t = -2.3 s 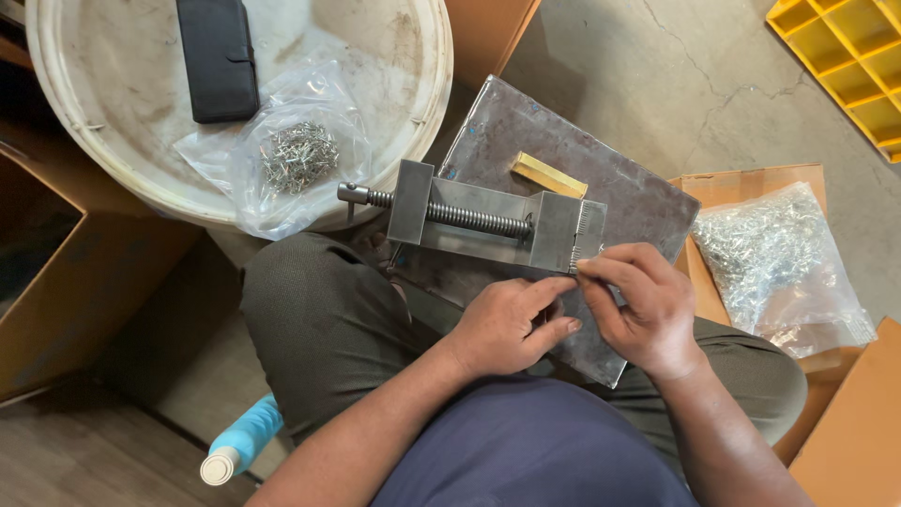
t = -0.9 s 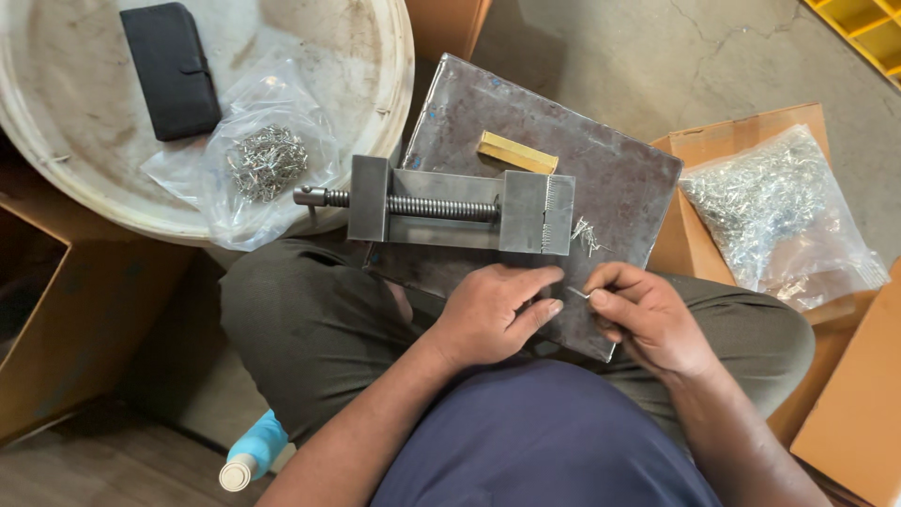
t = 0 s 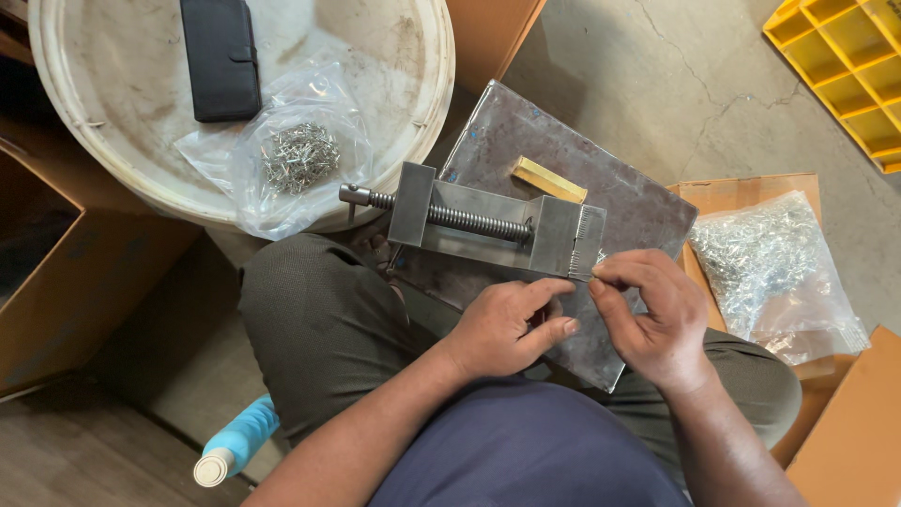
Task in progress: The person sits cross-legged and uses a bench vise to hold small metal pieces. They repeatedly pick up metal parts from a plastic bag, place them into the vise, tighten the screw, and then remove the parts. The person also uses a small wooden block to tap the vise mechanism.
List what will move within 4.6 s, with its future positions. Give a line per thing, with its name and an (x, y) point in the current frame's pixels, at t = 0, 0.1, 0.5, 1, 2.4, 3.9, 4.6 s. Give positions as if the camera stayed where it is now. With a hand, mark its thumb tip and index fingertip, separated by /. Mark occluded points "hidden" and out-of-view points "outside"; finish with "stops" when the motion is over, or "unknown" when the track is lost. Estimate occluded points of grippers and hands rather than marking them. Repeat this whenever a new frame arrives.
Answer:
small metal pin: hidden hidden hidden hidden (573, 312) (574, 252) hidden
right hand: (596, 279)/(604, 271) (593, 277)/(600, 269) (581, 277)/(588, 266) (635, 266)/(638, 256) (587, 313)/(580, 308) (584, 261)/(585, 244) (630, 245)/(633, 232)

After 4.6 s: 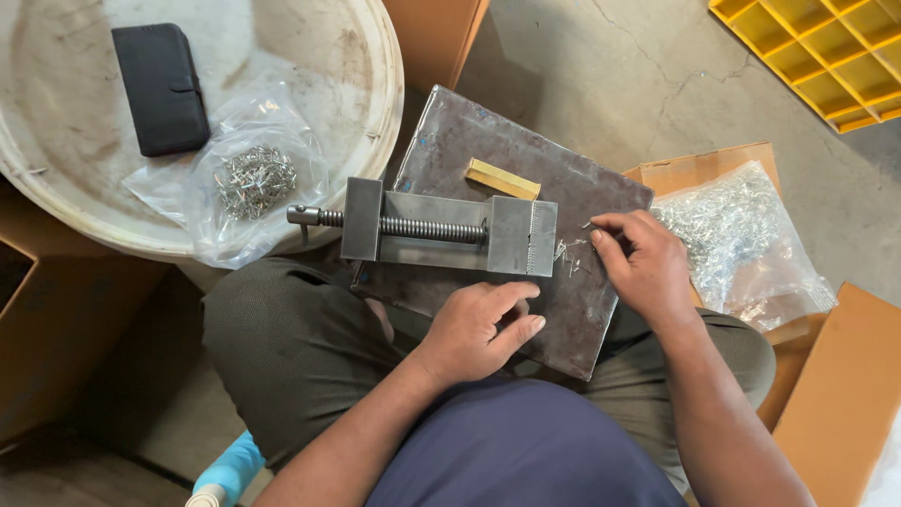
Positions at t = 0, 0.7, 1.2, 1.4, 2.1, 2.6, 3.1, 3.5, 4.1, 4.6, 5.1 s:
small metal pin: hidden (579, 254) (541, 308) (543, 313) (545, 311) (543, 250) (541, 252) (542, 250) hidden hidden hidden
left hand: (539, 324)/(534, 295) (539, 325)/(535, 296) (533, 317)/(530, 314) (536, 321)/(532, 316) (538, 322)/(538, 315) (542, 334)/(538, 310) stops
right hand: (598, 235)/(599, 221) (591, 260)/(594, 253) (557, 305)/(550, 309) (554, 319)/(551, 308) (556, 314)/(556, 306) (557, 253)/(561, 243) (553, 256)/(555, 246) (556, 253)/(559, 244) (571, 251)/(569, 236) (599, 237)/(600, 224) (587, 248)/(589, 238)

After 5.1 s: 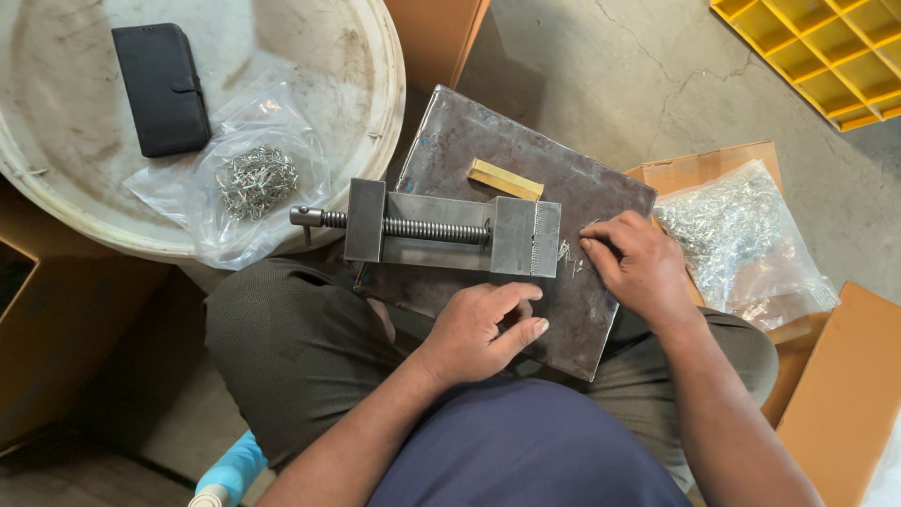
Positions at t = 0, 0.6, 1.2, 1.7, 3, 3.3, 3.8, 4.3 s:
small metal pin: hidden (539, 313) (562, 268) (544, 248) hidden hidden hidden hidden
left hand: (542, 325)/(538, 300) (548, 336)/(539, 324) (549, 339)/(545, 307) stops
right hand: (587, 242)/(589, 233) (551, 312)/(550, 309) (575, 271)/(580, 263) (559, 252)/(559, 243) (602, 240)/(605, 236) (608, 230)/(612, 220) (598, 229)/(607, 224) (591, 238)/(599, 233)

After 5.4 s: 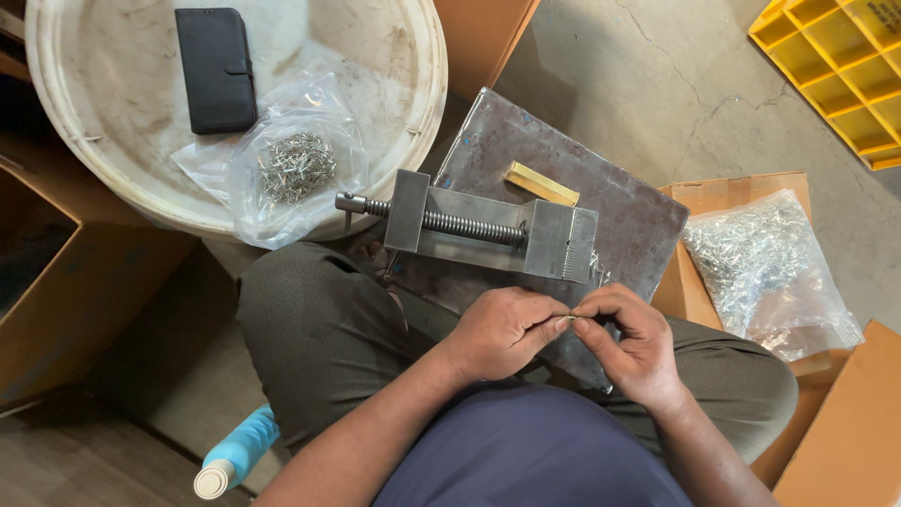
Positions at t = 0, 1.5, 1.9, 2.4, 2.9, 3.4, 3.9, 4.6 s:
left hand: (567, 326)/(570, 320) (564, 330)/(566, 286) (559, 326)/(564, 285) (567, 338)/(561, 310) (565, 338)/(562, 309) (563, 337)/(559, 308) (563, 337)/(559, 308) (571, 346)/(566, 325)
right hand: (578, 323)/(579, 315) (637, 266)/(642, 254) (617, 279)/(620, 267) (598, 277)/(599, 258) (607, 274)/(609, 254) (615, 271)/(616, 253) (610, 271)/(613, 255) (575, 319)/(579, 314)

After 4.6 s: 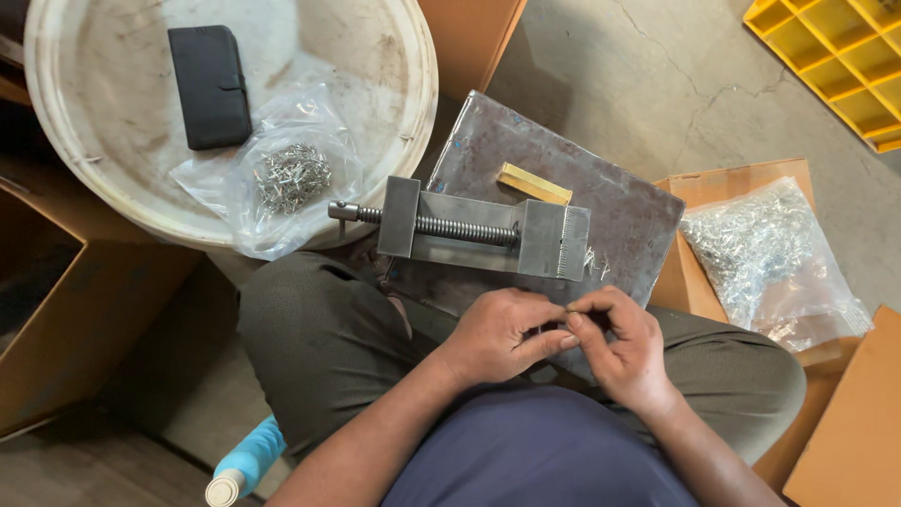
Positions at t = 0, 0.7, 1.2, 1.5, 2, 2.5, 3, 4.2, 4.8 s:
small metal pin: (566, 315) (583, 287) (566, 274) (563, 272) hidden hidden hidden hidden hidden
left hand: (572, 345)/(567, 323) (564, 329)/(561, 292) (564, 333)/(562, 288) (564, 336)/(563, 286) (563, 338)/(563, 287) (563, 334)/(566, 285) (563, 335)/(564, 285) (561, 342)/(562, 290) (343, 196)/(349, 192)
right hand: (577, 317)/(581, 312) (597, 294)/(602, 284) (577, 278)/(582, 270) (572, 279)/(574, 264) (601, 292)/(605, 281) (598, 311)/(601, 301) (576, 317)/(601, 271) (554, 306)/(569, 243) (613, 314)/(666, 259)

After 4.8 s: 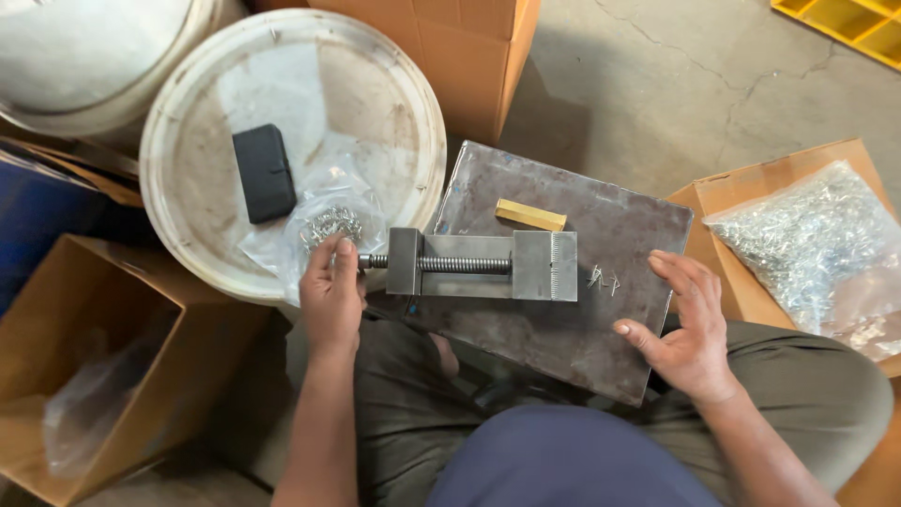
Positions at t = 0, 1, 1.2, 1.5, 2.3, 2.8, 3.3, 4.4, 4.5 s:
brass-colored bar block: (531, 214) (531, 214) (531, 214) (531, 214) (531, 214) (531, 214) (531, 215) (613, 198) (615, 201)
left hand: (347, 245)/(355, 240) (374, 289)/(354, 272) (362, 264)/(350, 255) (401, 206)/(390, 233) (401, 238)/(390, 266) (388, 227)/(377, 255) (389, 234)/(376, 254) (563, 300)/(505, 230) (558, 300)/(499, 231)
right hand: (614, 324)/(656, 261) (594, 351)/(615, 303) (598, 347)/(614, 301) (593, 349)/(620, 283) (504, 322)/(489, 253) (512, 309)/(489, 245) (529, 243)/(518, 195) (630, 184)/(620, 168) (629, 183)/(618, 165)

